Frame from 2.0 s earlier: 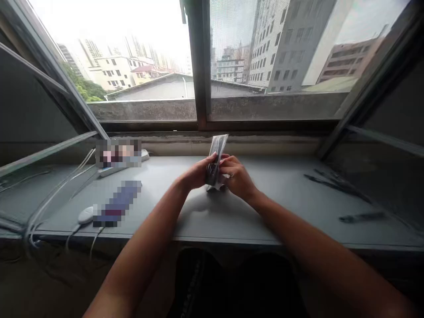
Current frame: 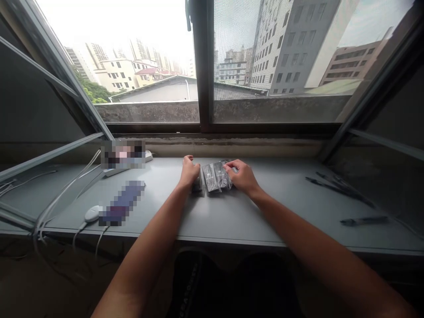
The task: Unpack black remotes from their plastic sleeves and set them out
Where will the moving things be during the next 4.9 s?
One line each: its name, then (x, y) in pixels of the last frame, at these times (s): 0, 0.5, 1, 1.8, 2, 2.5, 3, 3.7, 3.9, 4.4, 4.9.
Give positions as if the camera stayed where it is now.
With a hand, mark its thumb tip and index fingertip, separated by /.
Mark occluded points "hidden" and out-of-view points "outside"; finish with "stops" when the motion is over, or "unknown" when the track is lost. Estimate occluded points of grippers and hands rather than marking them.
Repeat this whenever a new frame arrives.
black remote: hidden (238, 168) (240, 170) (236, 166) (235, 166) (236, 168) (238, 169) (222, 166) (218, 163) (216, 173) (219, 172)
black remote in plastic sleeve: (221, 175) (218, 166) (219, 166) (219, 169) (219, 170) stops
clear plastic sleeve: hidden hidden hidden hidden hidden hidden (238, 169) (220, 165) (218, 163) (217, 174) (219, 173)
left hand: (198, 166)/(194, 157) (211, 171)/(212, 170) (211, 170)/(213, 170) (216, 172)/(219, 167) (215, 171)/(219, 165) (212, 165)/(215, 162) (212, 161)/(214, 164) (217, 153)/(212, 161) (212, 149)/(208, 157) (205, 150)/(206, 156) (210, 150)/(216, 158)
right hand: (226, 166)/(224, 169) (211, 197)/(211, 174) (209, 194)/(210, 172) (209, 187)/(217, 168) (210, 187)/(218, 168) (218, 172)/(222, 163) (236, 172)/(241, 165) (219, 167)/(219, 169) (217, 172)/(219, 174) (213, 178)/(218, 182) (214, 176)/(216, 179)

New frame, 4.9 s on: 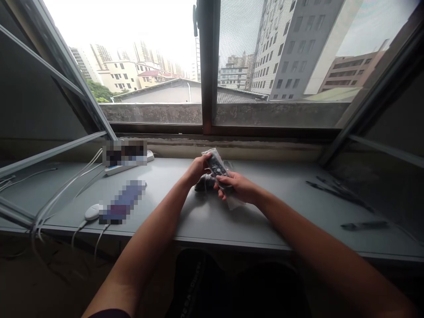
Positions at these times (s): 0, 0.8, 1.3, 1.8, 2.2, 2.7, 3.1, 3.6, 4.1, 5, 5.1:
black remote: (221, 174) (221, 176) (221, 177) (223, 179) (225, 181) (239, 169) (230, 182) (225, 195) (223, 195) (223, 202) (223, 197)
clear plastic sleeve: (221, 175) (219, 172) (215, 167) (213, 165) (210, 162) (191, 157) (208, 167) (203, 167) (202, 167) (201, 172) (203, 169)
left hand: (212, 152)/(218, 160) (212, 151)/(213, 161) (213, 152)/(215, 160) (214, 155)/(217, 163) (213, 156)/(216, 162) (184, 151)/(189, 149) (209, 155)/(212, 160) (197, 154)/(203, 153) (197, 153)/(204, 151) (193, 152)/(200, 151) (195, 151)/(204, 152)
right hand: (216, 177)/(218, 180) (216, 176)/(218, 181) (215, 176)/(218, 179) (216, 176)/(217, 179) (216, 176)/(216, 180) (229, 162)/(228, 166) (219, 178)/(209, 176) (216, 200)/(204, 196) (212, 197)/(201, 194) (213, 209)/(200, 206) (213, 204)/(200, 199)

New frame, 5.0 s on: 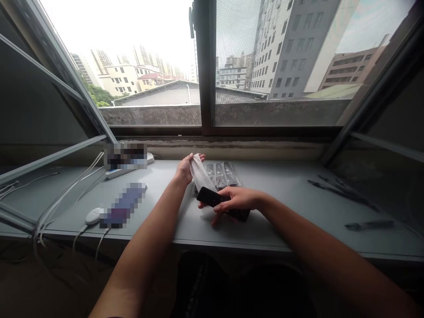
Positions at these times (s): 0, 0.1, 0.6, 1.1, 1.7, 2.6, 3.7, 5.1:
black remote: (223, 203) (224, 199) (226, 189) (230, 178) (232, 176) (231, 170) (235, 169) (221, 165)
clear plastic sleeve: (201, 174) (202, 170) (205, 156) (181, 168) (163, 185) (166, 181) stops
left hand: (193, 154)/(200, 153) (195, 152)/(204, 153) (203, 159)/(203, 155) (180, 168)/(176, 164) (180, 172)/(177, 167) (199, 160)/(197, 150) (197, 159)/(196, 151) (197, 160)/(197, 155)
right hand: (214, 211)/(201, 208) (213, 206)/(201, 201) (214, 191)/(205, 185) (223, 169)/(214, 170) (227, 164)/(217, 170) (234, 161)/(226, 163) (237, 161)/(229, 160) (222, 171)/(218, 167)

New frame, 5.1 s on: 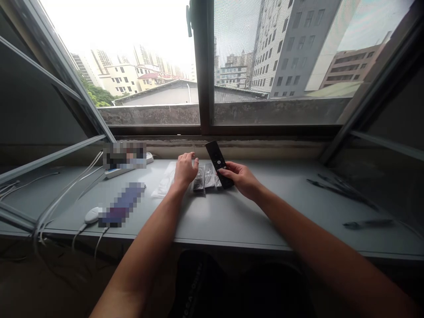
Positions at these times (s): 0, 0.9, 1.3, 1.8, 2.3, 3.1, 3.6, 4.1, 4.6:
black remote: (219, 164) (216, 166) (216, 170) (221, 163) (221, 176) (240, 171) (239, 169) (234, 167) (234, 167)
right hand: (219, 170)/(217, 166) (229, 156)/(211, 170) (221, 168)/(216, 165) (218, 174)/(222, 160) (217, 176)/(217, 172) (238, 171)/(241, 164) (231, 169)/(233, 168) (231, 190)/(227, 181) (231, 178)/(229, 177)

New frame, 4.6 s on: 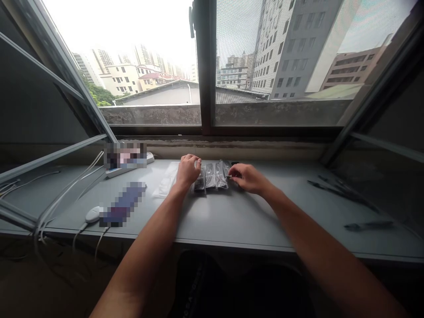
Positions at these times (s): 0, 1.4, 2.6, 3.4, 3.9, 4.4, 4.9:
black remote: (230, 174) (212, 162) (215, 170) (220, 177) (223, 179) (225, 183) (224, 179)
clear plastic sleeve: (230, 174) (214, 165) (216, 173) (221, 178) (222, 178) (222, 178) (217, 171)
left hand: (200, 160)/(202, 162) (213, 155)/(210, 152) (206, 151)/(210, 154) (208, 153)/(216, 156) (212, 152)/(221, 161) (218, 159)/(222, 165) (214, 155)/(219, 160)
right hand: (232, 178)/(230, 178) (217, 178)/(217, 169) (217, 184)/(220, 186) (216, 182)/(220, 185) stops

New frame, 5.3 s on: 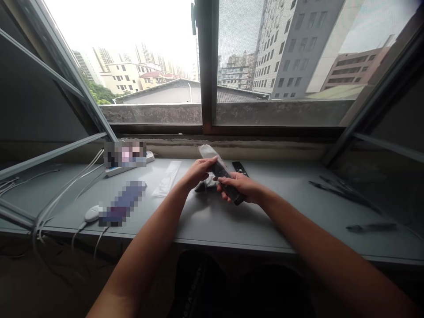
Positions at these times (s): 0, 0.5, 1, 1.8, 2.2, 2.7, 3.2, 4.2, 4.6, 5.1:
black remote: (227, 182) (226, 181) (227, 184) (236, 178) (229, 193) (228, 197) (229, 196) (229, 199) (228, 191) (227, 197)
clear plastic sleeve: (218, 169) (214, 164) (207, 160) (213, 172) (208, 168) (204, 169) (202, 170) (200, 170) (206, 162) (179, 176)
left hand: (217, 155)/(221, 164) (216, 156)/(221, 158) (207, 150)/(212, 152) (209, 158)/(208, 161) (206, 156)/(213, 157) (196, 153)/(204, 153) (193, 151)/(199, 151) (189, 150)/(196, 150) (198, 149)/(201, 154) (183, 162)/(183, 158)
right hand: (217, 179)/(220, 184) (216, 180)/(218, 185) (215, 181)/(217, 183) (224, 171)/(214, 170) (217, 195)/(206, 196) (219, 201)/(206, 200) (219, 202)/(207, 202) (221, 204)/(209, 205) (218, 195)/(207, 194) (218, 203)/(206, 202)

